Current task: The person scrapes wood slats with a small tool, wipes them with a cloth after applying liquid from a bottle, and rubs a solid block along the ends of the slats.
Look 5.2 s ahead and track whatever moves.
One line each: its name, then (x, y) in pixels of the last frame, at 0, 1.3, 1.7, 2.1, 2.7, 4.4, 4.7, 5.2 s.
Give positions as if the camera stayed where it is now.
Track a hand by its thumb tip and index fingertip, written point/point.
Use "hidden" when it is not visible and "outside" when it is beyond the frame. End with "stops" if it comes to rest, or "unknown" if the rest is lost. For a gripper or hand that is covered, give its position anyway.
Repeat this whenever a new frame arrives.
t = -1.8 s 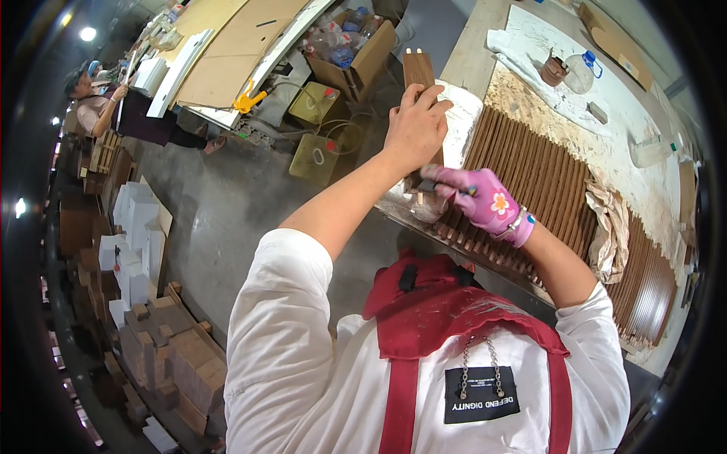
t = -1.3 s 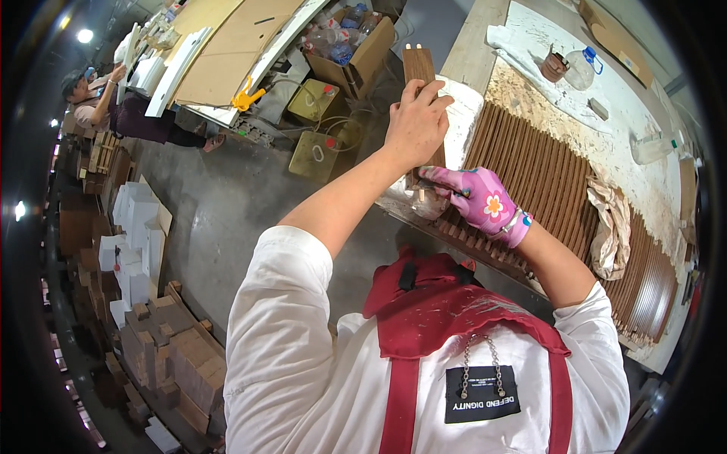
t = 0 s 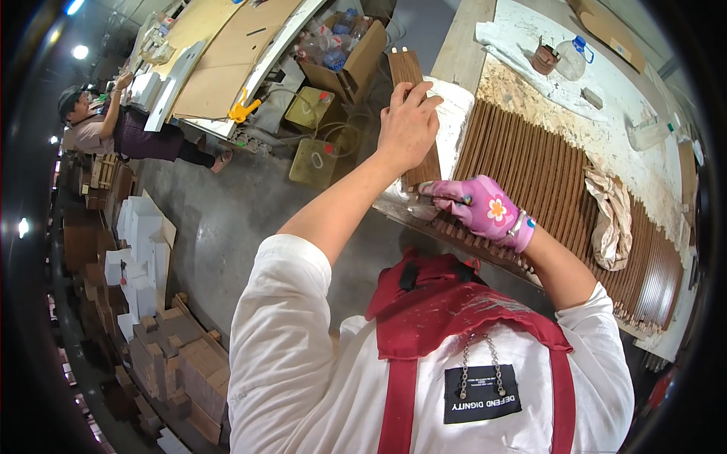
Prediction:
small metal scraper tool: (441, 199) (451, 201) (452, 184) (440, 182) (434, 174) (441, 180) (446, 188) (482, 182)
right hand: (449, 204)/(425, 184) (459, 209)/(439, 179) (454, 187)/(437, 168) (446, 189)/(423, 174) (448, 184)/(422, 176) (452, 184)/(423, 173) (458, 196)/(441, 193) (480, 186)/(474, 163)

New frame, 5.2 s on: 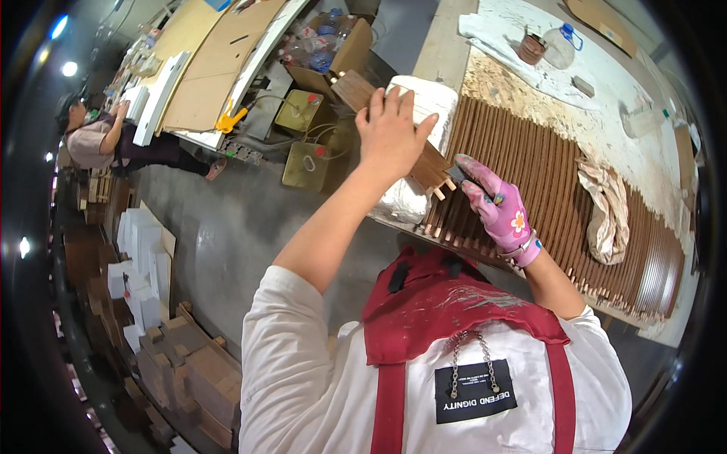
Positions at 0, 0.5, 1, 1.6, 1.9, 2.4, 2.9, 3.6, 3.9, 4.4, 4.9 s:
brown wooden slat with dowel ends: (392, 132) (372, 139) (371, 141) (370, 140) (373, 140) (372, 137) (374, 137) (374, 136) (376, 135) (381, 134) (387, 125)
small metal scraper tool: (468, 183) (470, 181) (465, 178) (461, 177) (464, 178) (462, 186) (464, 175) (474, 166) (469, 171) (462, 167) (438, 183)
left hand: (428, 119)/(407, 95) (427, 134)/(413, 120) (425, 136)/(413, 125) (424, 134)/(414, 123) (425, 135)/(415, 124) (425, 135)/(414, 125) (425, 135)/(415, 124) (426, 140)/(417, 126) (423, 135)/(419, 127) (422, 143)/(415, 136) (412, 129)/(393, 93)
right hand: (466, 188)/(459, 164) (469, 185)/(467, 162) (462, 180)/(462, 163) (459, 181)/(457, 168) (462, 181)/(456, 167) (460, 186)/(451, 171) (464, 181)/(453, 158) (474, 170)/(466, 154) (469, 173)/(460, 170) (462, 168)/(462, 166) (445, 188)/(439, 184)

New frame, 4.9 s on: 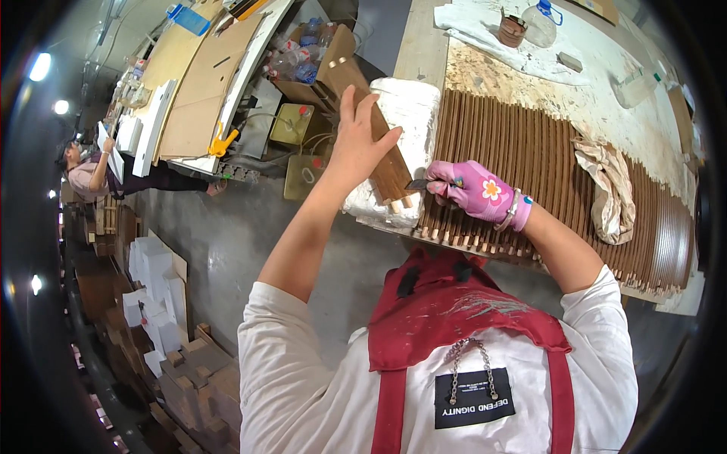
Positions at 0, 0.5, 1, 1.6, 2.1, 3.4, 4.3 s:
small metal scraper tool: (429, 184) (412, 181) (411, 179) (412, 173) (406, 174) (397, 182) (400, 176)
left hand: (397, 132)/(374, 97) (400, 109)/(390, 86) (397, 109)/(389, 84) (396, 108)/(389, 85) (403, 108)/(392, 86) (403, 108)/(394, 85) unknown
right hand: (437, 187)/(430, 184) (413, 185)/(391, 172) (423, 179)/(388, 171) (412, 181)/(390, 171) (412, 183)/(392, 169) (404, 187)/(381, 175) (405, 182)/(386, 173)

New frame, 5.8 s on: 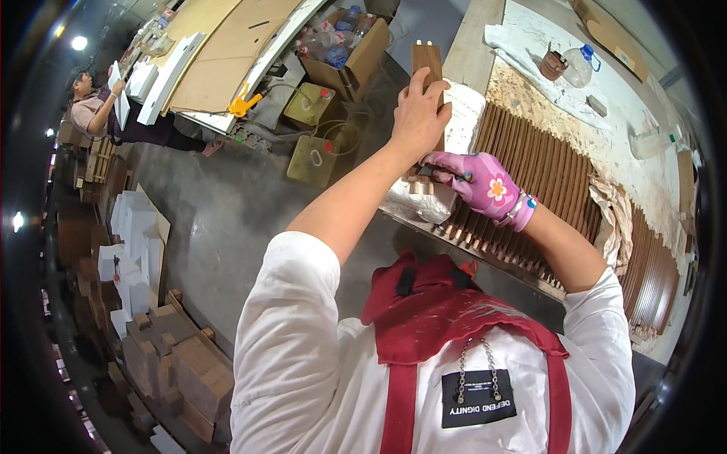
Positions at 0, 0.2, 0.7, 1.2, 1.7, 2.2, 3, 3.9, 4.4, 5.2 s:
small metal scraper tool: (440, 174) (436, 179) (438, 177) (447, 173) (445, 173) (474, 192) (445, 179) (445, 172) (449, 176) (444, 224)
right hand: (448, 180)/(428, 158) (447, 188)/(424, 164) (444, 187)/(421, 166) (451, 178)/(432, 160) (453, 185)/(427, 165) (474, 205)/(462, 181) (451, 189)/(432, 163) (452, 181)/(428, 168) (449, 178)/(435, 162) (446, 222)/(434, 212)

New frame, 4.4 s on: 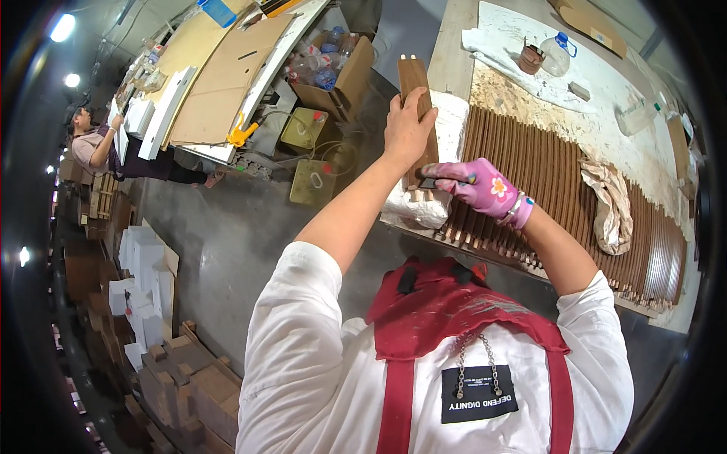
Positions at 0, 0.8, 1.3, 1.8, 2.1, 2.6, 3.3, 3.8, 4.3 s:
small metal scraper tool: (442, 182) (442, 228) (440, 187) (444, 184) (440, 191) (441, 191) (448, 182) stops
right hand: (442, 183)/(427, 170) (444, 225)/(432, 217) (449, 194)/(426, 174) (445, 187)/(428, 171) (441, 193)/(424, 181) (443, 194)/(425, 183) (450, 186)/(432, 176) (458, 187)/(438, 173) (452, 187)/(434, 174)

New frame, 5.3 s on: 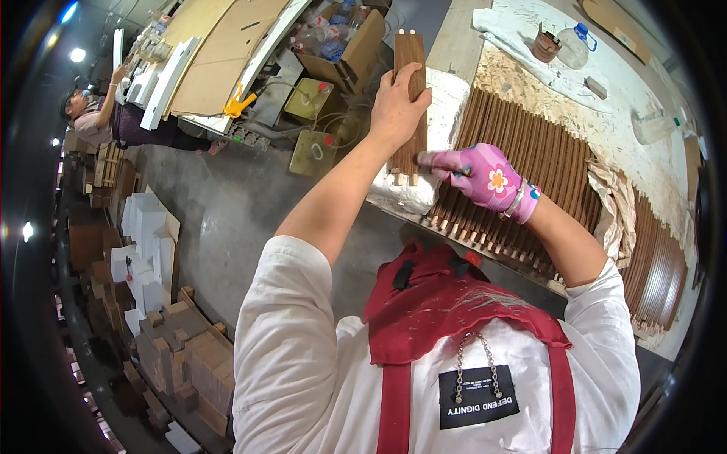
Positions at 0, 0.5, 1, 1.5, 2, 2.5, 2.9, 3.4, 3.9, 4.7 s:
brown wooden slat with dowel ends: (407, 103) (408, 103) (408, 103) (408, 103) (408, 103) (410, 103) (407, 101) (499, 122) (477, 118) (435, 104)
small metal scraper tool: (438, 170) (435, 172) (437, 171) (438, 180) (423, 172) (437, 175) (481, 149) hidden hidden hidden
left hand: (428, 94)/(413, 66) (428, 93)/(414, 66) (428, 94)/(414, 67) (428, 93)/(414, 67) (429, 93)/(415, 67) (430, 93)/(415, 67) (418, 82)/(411, 63) (460, 127)/(447, 87) (429, 215)/(417, 166) (428, 144)/(420, 107)
right hand: (443, 181)/(421, 165) (444, 180)/(422, 159) (443, 178)/(420, 159) (448, 183)/(421, 165) (429, 173)/(405, 160) (440, 178)/(422, 162) (482, 171)/(468, 150) (498, 136)/(493, 125) (481, 139)/(486, 122) (435, 116)/(443, 112)

